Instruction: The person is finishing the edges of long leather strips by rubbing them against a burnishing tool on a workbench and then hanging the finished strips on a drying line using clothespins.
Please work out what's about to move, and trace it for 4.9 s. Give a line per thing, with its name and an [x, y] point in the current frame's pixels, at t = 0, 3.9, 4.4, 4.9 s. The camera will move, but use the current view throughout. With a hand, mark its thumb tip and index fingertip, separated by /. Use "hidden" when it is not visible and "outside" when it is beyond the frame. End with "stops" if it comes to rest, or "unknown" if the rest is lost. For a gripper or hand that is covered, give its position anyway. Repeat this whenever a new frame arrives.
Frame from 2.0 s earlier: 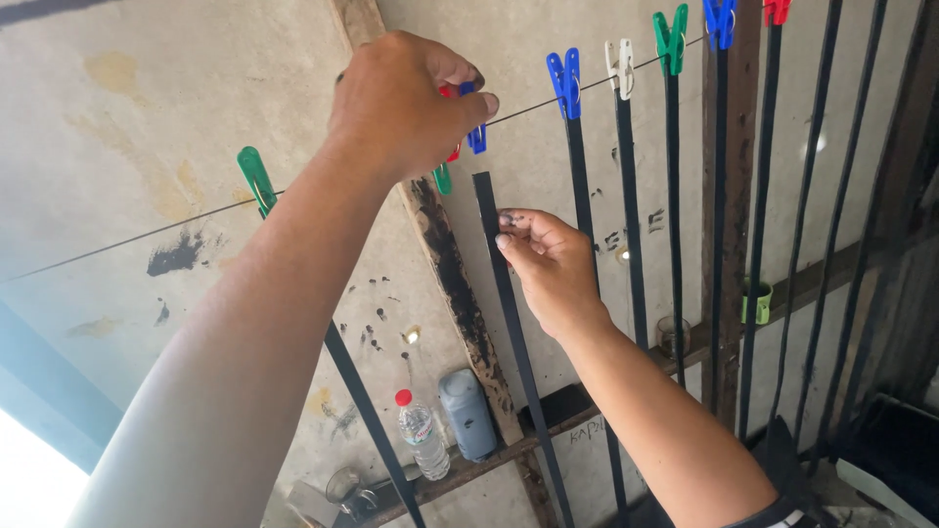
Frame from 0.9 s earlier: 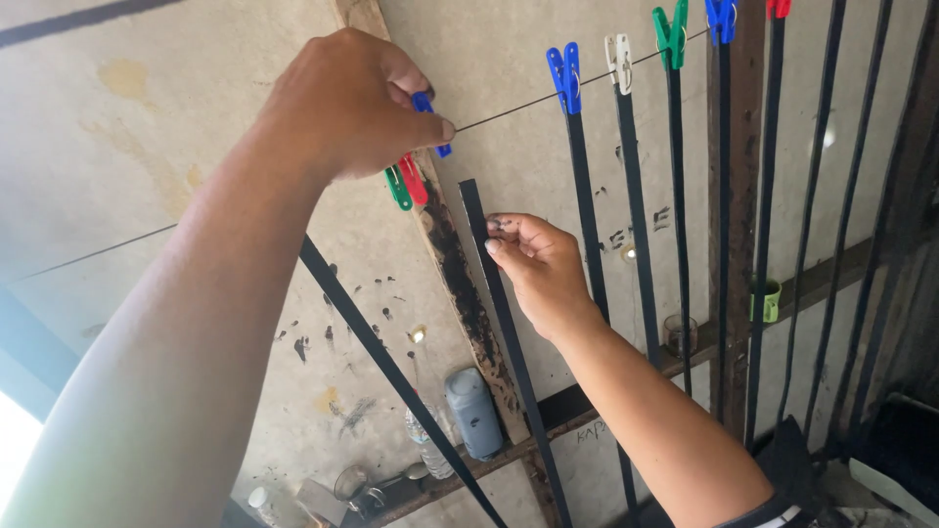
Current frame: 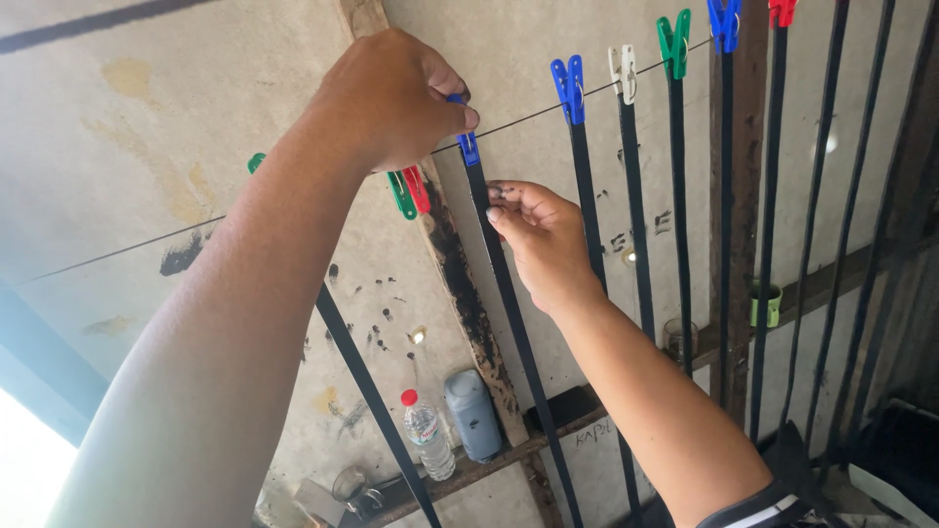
long black leather strip: [524, 349] [447, 410] [447, 410] hidden
left hand: [474, 118]/[461, 107] outside outside outside
right hand: [491, 214]/[486, 187] outside unknown

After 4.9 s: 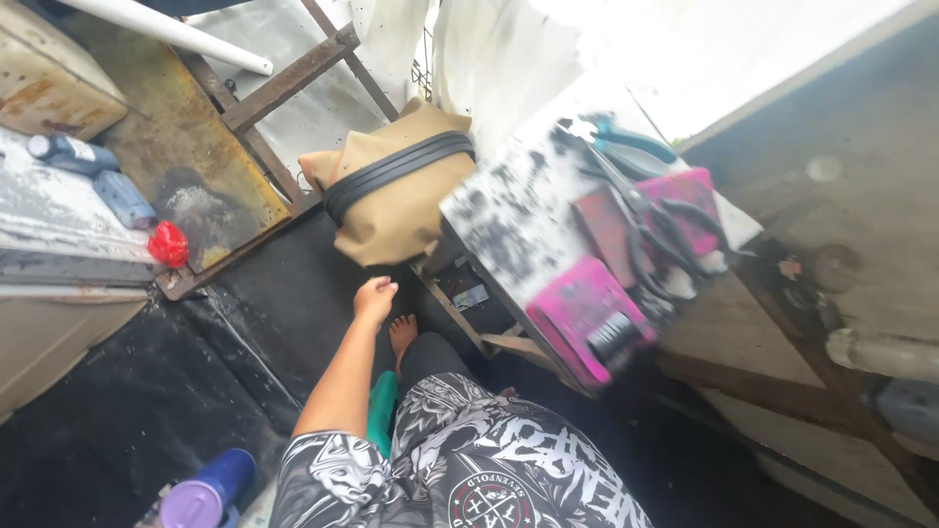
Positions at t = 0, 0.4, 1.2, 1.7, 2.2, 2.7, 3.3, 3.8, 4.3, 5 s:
long black leather strip: hidden [409, 155] [413, 163] [401, 323] [483, 395] [445, 326] [430, 299] [402, 276] [396, 280] [414, 295]
left hand: [395, 285]/[388, 279] [363, 195]/[361, 185] [360, 213]/[358, 211] [395, 307]/[402, 297] [419, 336]/[427, 312] [403, 278]/[412, 269] [391, 239]/[400, 237] [363, 223]/[375, 218] [331, 200]/[337, 197] [376, 227]/[385, 219]

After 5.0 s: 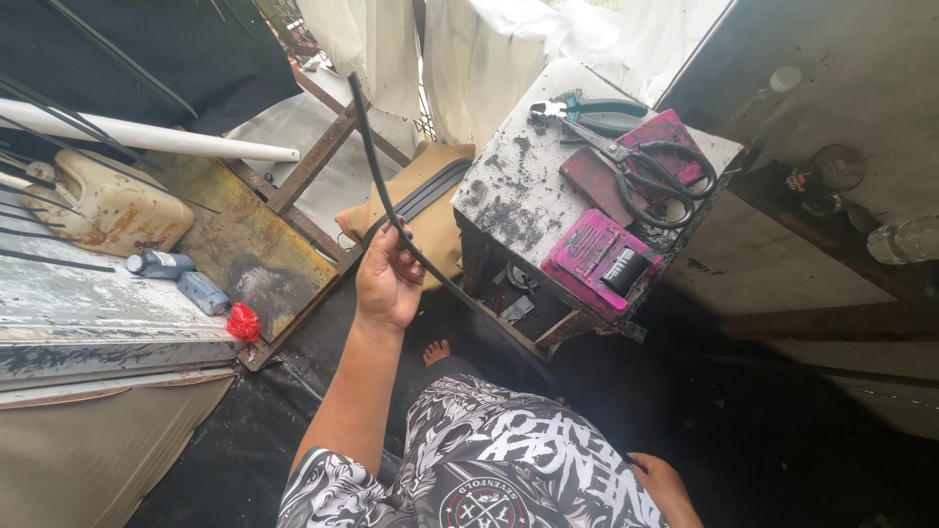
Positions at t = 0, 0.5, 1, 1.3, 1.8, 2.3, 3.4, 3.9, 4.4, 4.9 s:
long black leather strip: [437, 276] [446, 274] [468, 289] [486, 302] [493, 294] [525, 295] [477, 268] [476, 262] [471, 257] [464, 260]
reddish-brown sanding block: [597, 185] [597, 185] [597, 185] [597, 185] [597, 185] [597, 185] [597, 185] [597, 185] [597, 185] [579, 180]
left hand: [394, 228]/[400, 220] [425, 240]/[432, 228] [451, 252]/[463, 238] [473, 264]/[488, 252] [472, 202]/[483, 189] [532, 158]/[533, 142] [468, 281]/[480, 273] [467, 278]/[480, 269] [460, 281]/[473, 271] [453, 280]/[467, 270]
right hand: [631, 462]/[627, 458] [621, 460]/[613, 460] [584, 423]/[580, 412] [544, 390]/[534, 346] [504, 377]/[491, 357] [497, 330]/[499, 303] [663, 201]/[666, 178] [667, 192]/[678, 168] [645, 186]/[650, 168] [577, 207]/[601, 174]

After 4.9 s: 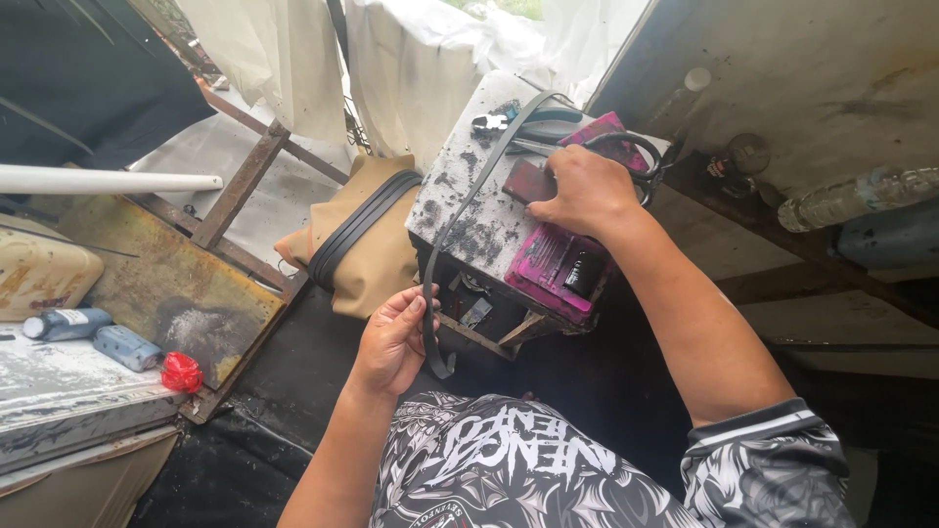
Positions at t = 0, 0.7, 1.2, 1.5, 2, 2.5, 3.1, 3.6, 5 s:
long black leather strip: [428, 279] [463, 326] [480, 351] [475, 365] [463, 350] [472, 345] [462, 362] [475, 323] [436, 326]
reddish-brown sanding block: [531, 185] [600, 330] [548, 364] [510, 350] [442, 417] [442, 416] [488, 338] [468, 372] [479, 285]
left hand: [420, 300]/[433, 287] [445, 346]/[452, 324] [456, 395]/[464, 365] [458, 407]/[463, 370] [433, 421]/[448, 371] [436, 422]/[454, 370] [436, 414]/[454, 369] [449, 387]/[463, 338] [423, 388]/[426, 340]
right hand: [533, 212]/[551, 177] [599, 324]/[590, 290] [562, 377]/[540, 324] [510, 378]/[521, 333] [466, 426]/[465, 401] [467, 425]/[465, 397] [486, 383]/[487, 357] [478, 409]/[478, 380] [478, 311]/[493, 262]

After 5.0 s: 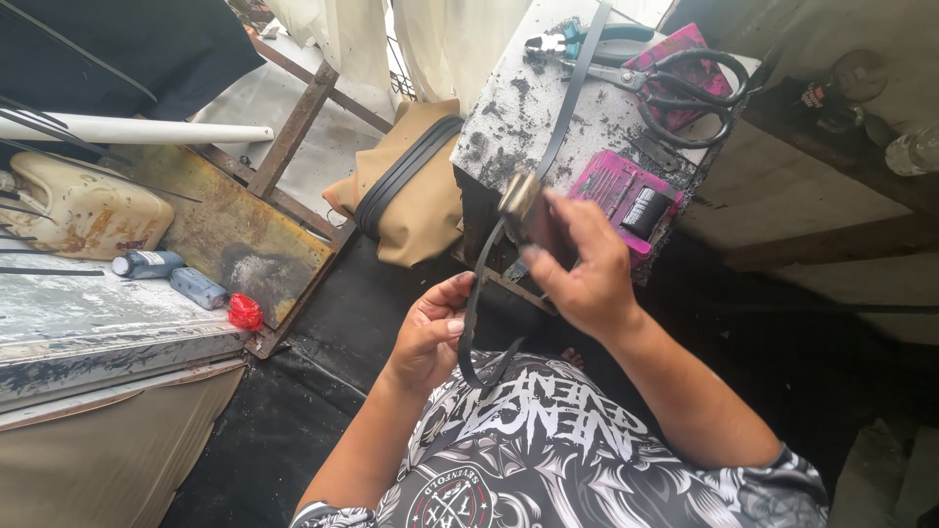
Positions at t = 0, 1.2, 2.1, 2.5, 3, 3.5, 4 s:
long black leather strip: [483, 264] [512, 255] [501, 286] [492, 280] [499, 273] [503, 277] [501, 281]
reddish-brown sanding block: [531, 214] [503, 302] [520, 198] [522, 183] [510, 273] [495, 323] [486, 358]
left hand: [468, 325]/[472, 278] [475, 337]/[489, 287] [478, 345]/[477, 312] [480, 339]/[480, 307] [480, 331]/[488, 287] [475, 337]/[486, 290] [480, 327]/[493, 281]
right hand: [528, 246]/[546, 193] [516, 328]/[517, 289] [516, 230]/[527, 173] [516, 215]/[536, 160] [519, 312]/[519, 269] [515, 344]/[512, 301] [508, 359]/[504, 319]

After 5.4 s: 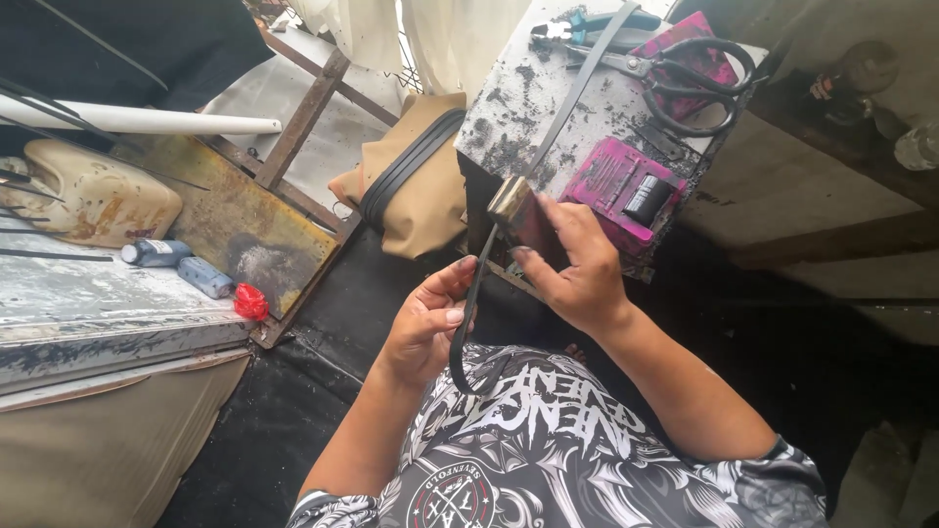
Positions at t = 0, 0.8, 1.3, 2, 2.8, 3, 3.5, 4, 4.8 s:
long black leather strip: [481, 265] [503, 250] [501, 285] [505, 246] [507, 257] [502, 269] [498, 275] [500, 261] [509, 268]
reddish-brown sanding block: [525, 219] [499, 297] [522, 231] [497, 292] [487, 337] [539, 241] [508, 205] [489, 306] [498, 339]
left hand: [463, 316]/[470, 262] [476, 315]/[488, 264] [482, 326]/[485, 290] [475, 304]/[487, 261] [486, 297]/[496, 257] [489, 298]/[496, 259] [474, 332]/[480, 292] [472, 317]/[483, 272] [487, 321]/[499, 278]
right hand: [521, 256]/[535, 205] [511, 322]/[509, 280] [516, 265]/[529, 199] [509, 311]/[513, 259] [505, 339]/[501, 291] [529, 275]/[543, 218] [509, 238]/[522, 178] [501, 326]/[506, 276] [509, 346]/[511, 297]

